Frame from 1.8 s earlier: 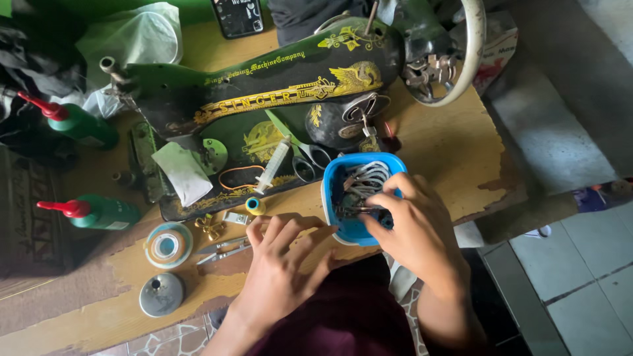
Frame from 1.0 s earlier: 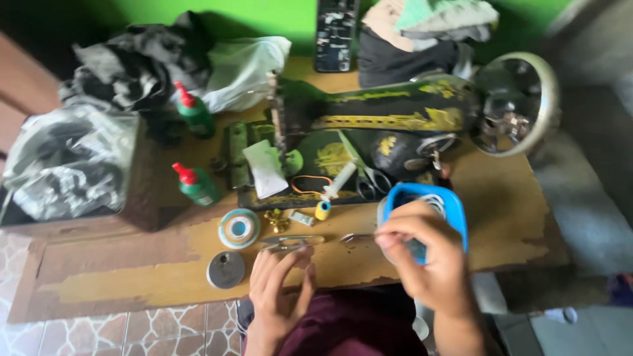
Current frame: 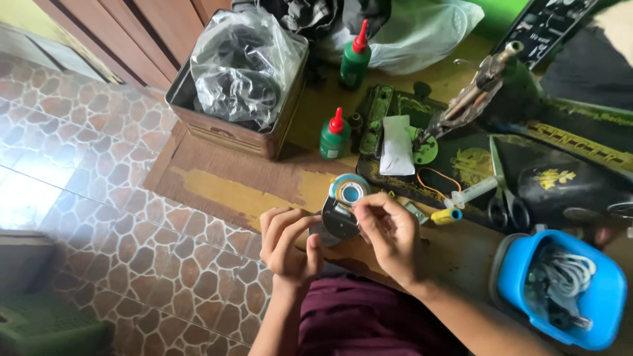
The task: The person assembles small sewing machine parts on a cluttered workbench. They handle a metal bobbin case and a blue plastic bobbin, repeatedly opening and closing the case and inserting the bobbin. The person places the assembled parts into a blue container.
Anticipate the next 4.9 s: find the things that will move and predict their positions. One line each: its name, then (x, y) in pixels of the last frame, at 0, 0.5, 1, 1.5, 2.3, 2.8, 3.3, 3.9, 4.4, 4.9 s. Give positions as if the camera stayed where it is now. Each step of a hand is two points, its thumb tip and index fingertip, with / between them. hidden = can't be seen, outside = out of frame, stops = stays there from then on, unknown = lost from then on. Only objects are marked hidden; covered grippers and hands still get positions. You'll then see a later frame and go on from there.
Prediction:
shiny half-round metal needle plate: (339, 220) (337, 220) (326, 221) stops
left hand: (318, 229)/(312, 215) (352, 243)/(319, 207) (334, 229)/(313, 205) (337, 231)/(313, 201) (327, 218)/(313, 205) (321, 217)/(311, 204) (320, 219)/(311, 204) (318, 218)/(311, 202) (318, 216)/(311, 202) (314, 222)/(314, 202)
right hand: (360, 213)/(354, 213) (358, 213)/(353, 211) (339, 245)/(330, 220) (344, 239)/(334, 207) (363, 234)/(338, 219) (354, 243)/(326, 219) (364, 225)/(328, 217) (367, 216)/(328, 217) (362, 218)/(329, 215) (354, 223)/(330, 197)

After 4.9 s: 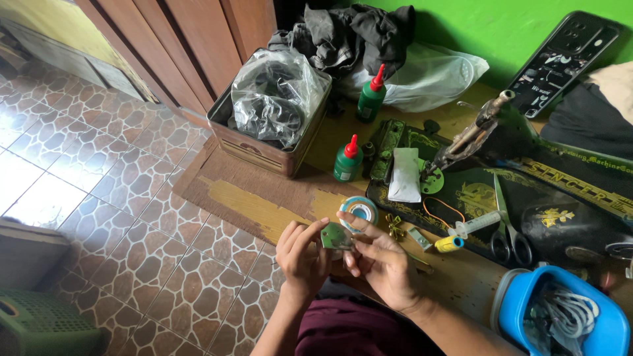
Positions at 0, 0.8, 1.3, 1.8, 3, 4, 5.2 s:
left hand: (322, 238)/(323, 218) (322, 231)/(323, 221) (322, 232)/(321, 222) (325, 239)/(319, 216) (319, 240)/(318, 223) (321, 242)/(322, 235) (312, 238)/(307, 243)
right hand: (360, 242)/(339, 216) (356, 251)/(338, 226) (354, 253)/(337, 225) (354, 249)/(343, 221) (344, 258)/(340, 234) (343, 262)/(340, 245) (353, 250)/(341, 246)

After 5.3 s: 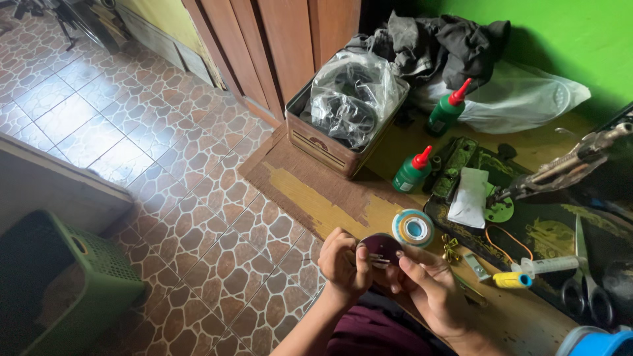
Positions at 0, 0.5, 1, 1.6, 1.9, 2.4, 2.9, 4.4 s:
shiny half-round metal needle plate: (380, 249) (380, 255) (379, 257) (380, 258) (380, 258) (382, 251) (382, 251) (391, 241)
left hand: (360, 241)/(355, 246) (362, 246)/(359, 247) (363, 247)/(359, 245) (364, 248)/(359, 244) (364, 248)/(359, 244) (363, 246)/(358, 244) (392, 269)/(369, 235) (372, 237)/(368, 231)
right hand: (404, 262)/(391, 255) (411, 262)/(394, 254) (410, 264)/(394, 257) (413, 268)/(393, 259) (411, 266)/(392, 259) (403, 264)/(395, 257) (401, 263)/(400, 266) (404, 263)/(400, 253)

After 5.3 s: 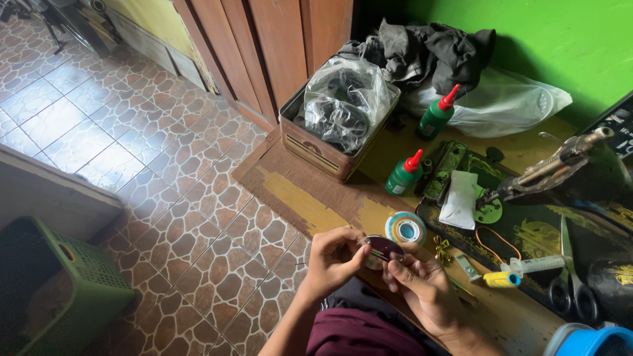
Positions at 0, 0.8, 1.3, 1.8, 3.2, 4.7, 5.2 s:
shiny half-round metal needle plate: (384, 248) (380, 251) (376, 249) (368, 248) (382, 255) (381, 276) (379, 277)
left hand: (369, 247)/(364, 244) (373, 256)/(365, 251) (378, 261)/(368, 246) (373, 256)/(364, 244) (373, 253)/(368, 249) (380, 295)/(385, 253) (377, 297)/(389, 257)
right hand: (393, 266)/(390, 251) (395, 265)/(391, 255) (401, 265)/(395, 244) (396, 268)/(388, 249) (386, 280)/(378, 252) (396, 269)/(414, 294) (391, 267)/(400, 283)

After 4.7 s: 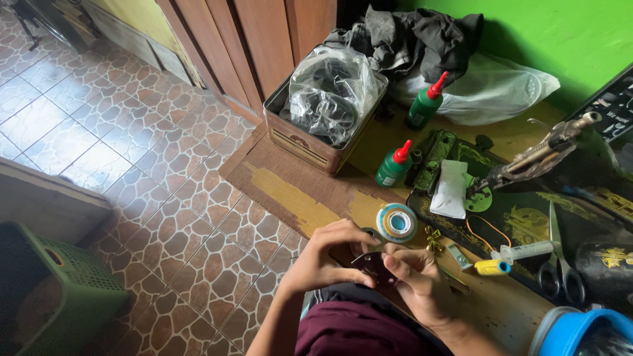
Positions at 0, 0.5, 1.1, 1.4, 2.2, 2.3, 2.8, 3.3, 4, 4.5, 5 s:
shiny half-round metal needle plate: (374, 268) (371, 270) (365, 271) (366, 273) (370, 267) (371, 267) (368, 265) (365, 253) (358, 242) stops
left hand: (373, 288)/(377, 246) (370, 290)/(381, 249) (376, 299)/(387, 242) (378, 303)/(391, 243) (395, 294)/(400, 241) (395, 294)/(400, 242) (393, 287)/(396, 245) (388, 277)/(379, 238) (384, 260)/(367, 223) (385, 265)/(372, 223) (383, 265)/(372, 226)
right hand: (389, 261)/(407, 285) (383, 258)/(392, 274) (375, 261)/(373, 273) (371, 265)/(378, 280) (384, 257)/(378, 258) (385, 258)/(377, 257) (379, 258)/(371, 247) (391, 256)/(384, 241) (384, 270)/(379, 229) (379, 274)/(378, 230) (384, 269)/(380, 233)

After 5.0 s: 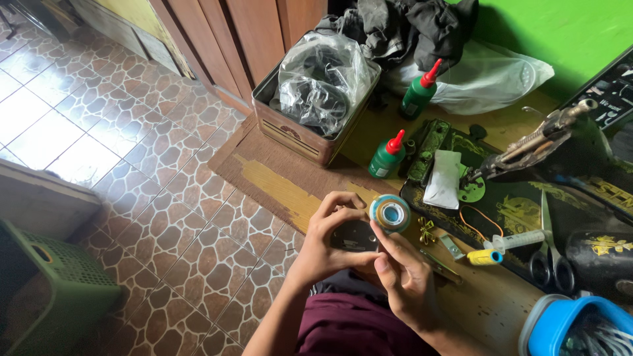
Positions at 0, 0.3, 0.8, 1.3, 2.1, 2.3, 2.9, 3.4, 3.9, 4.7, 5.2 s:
shiny half-round metal needle plate: (354, 236) (354, 236) (354, 236) (357, 243) (358, 246) (359, 246) (362, 245) (383, 236) (380, 234) (373, 231) (372, 232)
left hand: (377, 255)/(366, 217) (379, 255)/(364, 215) (380, 257)/(365, 217) (381, 265)/(373, 227) (378, 268)/(373, 231) (379, 269)/(373, 231) (380, 267)/(377, 229) (368, 238)/(364, 228) (366, 235)/(360, 226) (368, 241)/(365, 230) (370, 243)/(365, 233)
right hand: (379, 260)/(374, 224) (391, 255)/(377, 234) (406, 249)/(384, 251) (390, 247)/(388, 258) (377, 251)/(383, 269) (377, 251)/(386, 270) (378, 253)/(388, 272) (397, 248)/(394, 249) (396, 245)/(397, 246) (374, 254)/(380, 254) (367, 259)/(373, 257)

